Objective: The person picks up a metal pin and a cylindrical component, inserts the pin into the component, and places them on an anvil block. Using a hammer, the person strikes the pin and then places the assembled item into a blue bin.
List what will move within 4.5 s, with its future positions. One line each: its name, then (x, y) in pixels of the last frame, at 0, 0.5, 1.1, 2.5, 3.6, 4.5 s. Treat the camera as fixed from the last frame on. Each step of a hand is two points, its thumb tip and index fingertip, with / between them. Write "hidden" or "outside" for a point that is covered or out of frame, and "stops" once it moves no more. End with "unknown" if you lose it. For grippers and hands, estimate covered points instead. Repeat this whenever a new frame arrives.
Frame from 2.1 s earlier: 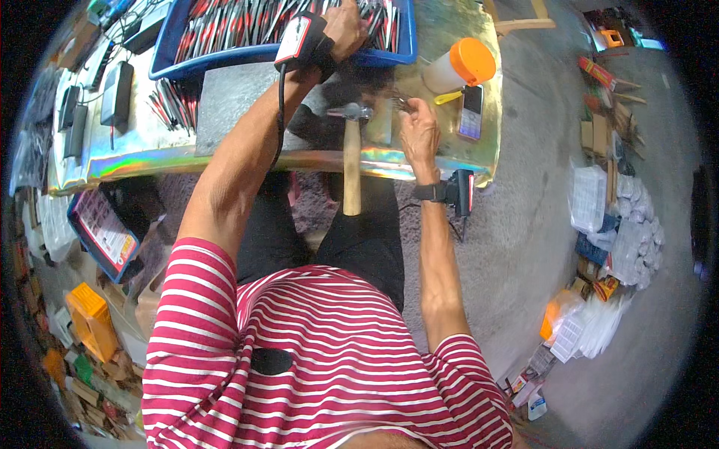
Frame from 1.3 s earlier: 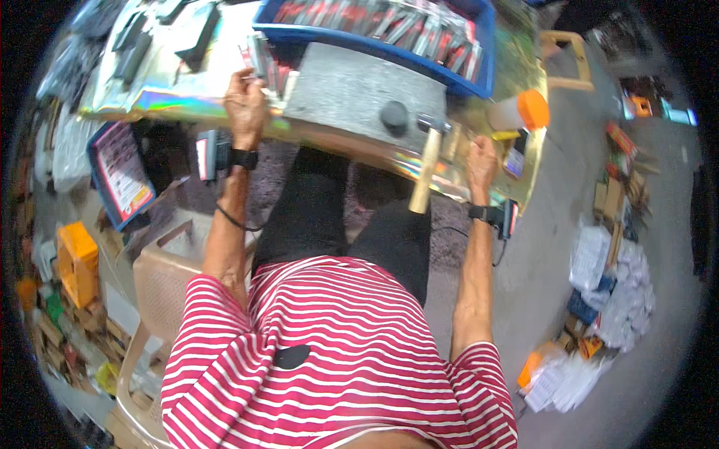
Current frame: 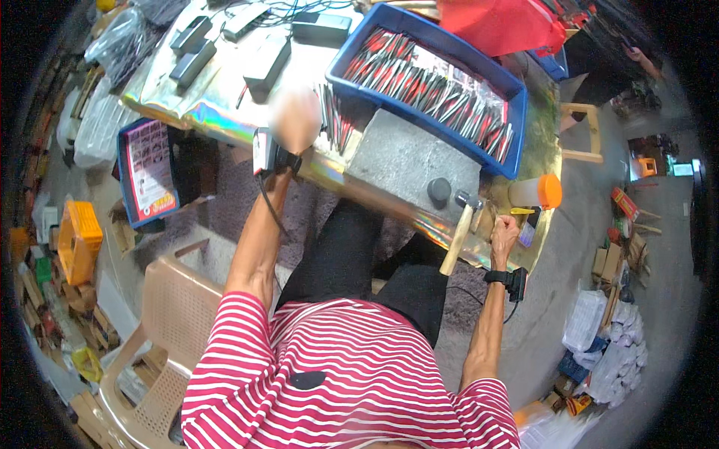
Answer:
slim red and black cylindrical component: hidden (291, 107) (422, 157) (489, 201) (432, 213) (428, 223)
small metal pin: hidden hidden (501, 217) (506, 232) (460, 239) (455, 240)
left hand: (306, 108)/(301, 95) (296, 119)/(287, 107) (431, 172)/(432, 170) (495, 211)/(496, 208) (438, 215)/(442, 218) (433, 222)/(440, 228)
right hand: (499, 219)/(498, 219) (496, 217)/(493, 219) (505, 221)/(505, 219) (516, 232)/(513, 227) (476, 246)/(469, 233) (465, 241)/(460, 238)

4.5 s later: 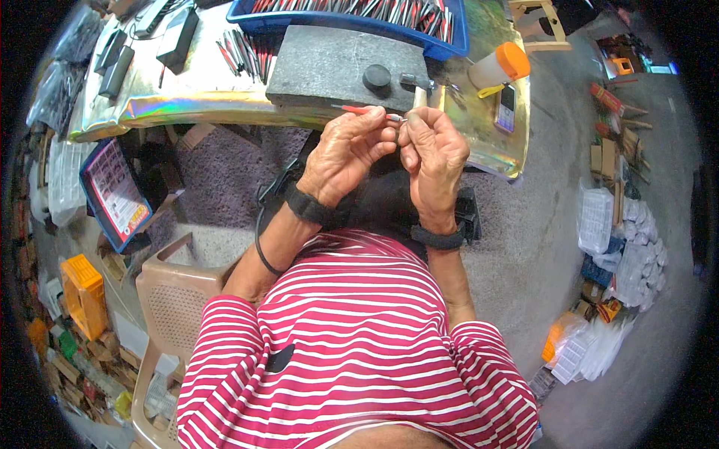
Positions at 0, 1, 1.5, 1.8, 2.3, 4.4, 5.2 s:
slim red and black cylindrical component: (368, 112) (363, 108) (336, 91) (350, 74) (360, 55) (361, 55) (390, 66)
small metal pin: (404, 119) (399, 111) (383, 103) (381, 102) hidden hidden hidden
left hand: (373, 108)/(385, 114) (371, 104)/(374, 109) (367, 95)/(368, 92) (372, 83)/(369, 77) (378, 68)/(373, 63) (375, 69)/(368, 64) (377, 79)/(384, 71)
right hand: (417, 116)/(411, 116) (407, 108)/(406, 109) (394, 105)/(391, 108) (395, 103)/(385, 94) (409, 111)/(400, 98) (437, 144)/(431, 137) (424, 127)/(408, 128)

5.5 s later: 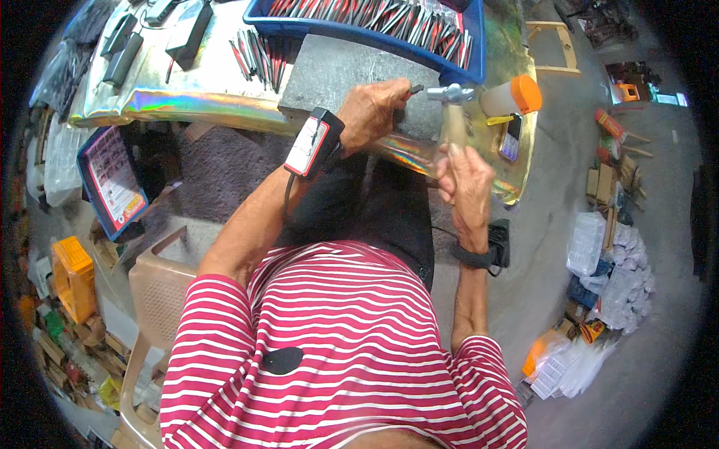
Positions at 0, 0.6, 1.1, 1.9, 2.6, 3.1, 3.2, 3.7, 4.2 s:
wooden-handled ball-peen hammer: (453, 126) (477, 113) (489, 120) (430, 136) stops
slim red and black cylindrical component: (408, 94) (410, 89) (412, 90) outside hidden hidden hidden hidden hidden
left hand: (399, 102)/(399, 98) (403, 106)/(401, 97) (402, 100)/(405, 92) (348, 11)/(345, 6) (310, 11)/(306, 2) (310, 3)/outside (297, 4)/outside (236, 79)/(232, 70) (232, 104)/(233, 93)
right hand: (455, 149)/(444, 154) (476, 148)/(480, 142) (488, 149)/(493, 139) (427, 150)/(413, 158) (476, 146)/(473, 144) (476, 141)/(475, 141) (474, 137)/(475, 137) stops

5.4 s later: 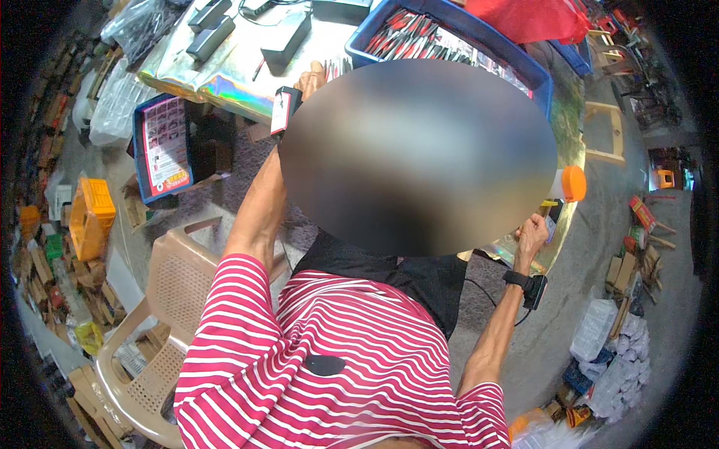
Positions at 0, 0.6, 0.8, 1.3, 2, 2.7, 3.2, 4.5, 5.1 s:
wooden-handled ball-peen hammer: (490, 207) (490, 207) (490, 207) (490, 207) (490, 207) (490, 207) (490, 207) (490, 207) (529, 206)
slim red and black cylindrical component: hidden (365, 115) (397, 132) (451, 189) (440, 188) (443, 157) (452, 141) (468, 154) (476, 163)
small metal pin: hidden (508, 212) (491, 206) (474, 214) (469, 206) (456, 191) hidden hidden hidden
left hand: (324, 82)/(316, 68) (360, 103)/(364, 108) (404, 131)/(406, 136) (448, 187)/(460, 186) (450, 189)/(454, 191) (457, 173)/(461, 171) (460, 159)/(461, 158) (458, 165)/(466, 161) (462, 169)/(469, 167)
right hand: (526, 217)/(527, 215) (516, 212)/(513, 209) (501, 206)/(497, 203) (485, 216)/(480, 214) (477, 210)/(475, 213) (465, 198)/(462, 187) (485, 218)/(485, 203) (471, 223)/(462, 229) (521, 227)/(517, 227)

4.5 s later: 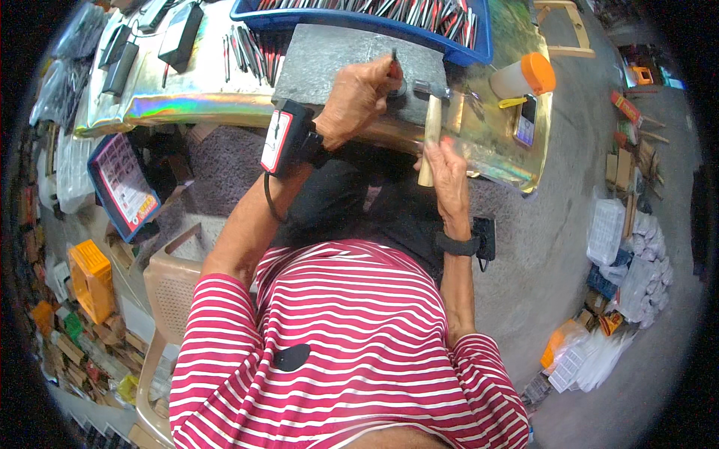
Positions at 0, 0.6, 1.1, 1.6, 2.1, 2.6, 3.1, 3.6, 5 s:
wooden-handled ball-peen hammer: (433, 123) (484, 103) (483, 102) (479, 95) (427, 113) stops
slim red and black cylindrical component: (395, 68) (409, 75) (412, 80) (415, 71) (389, 37) outside hidden hidden hidden
left hand: (389, 84)/(395, 77) (396, 87)/(401, 82) (402, 90)/(402, 84) (405, 88)/(404, 80) (387, 51)/(387, 39) outside outside (235, 18)/(233, 5) (230, 66)/(220, 60)
right hand: (429, 144)/(422, 154) (483, 132)/(480, 133) (490, 135)/(492, 124) (487, 136)/(491, 126) (430, 127)/(418, 137) (443, 141)/(435, 144) (488, 127)/(486, 126) (488, 117)/(488, 119) (496, 123)/(495, 122)

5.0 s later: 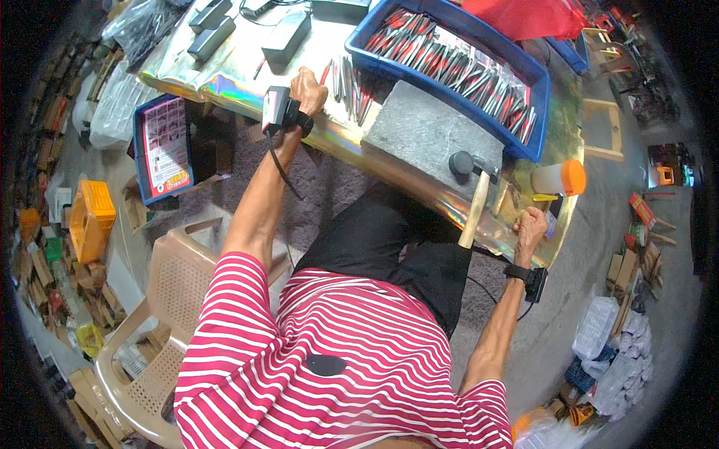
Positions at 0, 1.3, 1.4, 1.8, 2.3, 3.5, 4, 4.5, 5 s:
wooden-handled ball-peen hammer: (477, 198) (477, 198) (477, 198) (477, 198) (477, 198) (477, 198) (477, 198) (484, 197) (566, 198)
slim red and black cylindrical component: (325, 74) (440, 183) (441, 184) (447, 191) (443, 185) (460, 132) (461, 132) (474, 155) (475, 156)
left hand: (318, 87)/(309, 77) (450, 191)/(455, 191) (451, 193)/(455, 194) (456, 196)/(460, 201) (456, 198)/(460, 195) (464, 153)/(465, 150) (465, 154)/(465, 149) (460, 164)/(469, 158) (463, 165)/(469, 159)
right hand: (525, 211)/(525, 210) (473, 220)/(471, 210) (473, 220)/(472, 209) (474, 224)/(474, 213) (469, 220)/(471, 210) (488, 221)/(487, 217) (479, 217)/(473, 217) (475, 210)/(466, 206) (554, 225)/(549, 219)

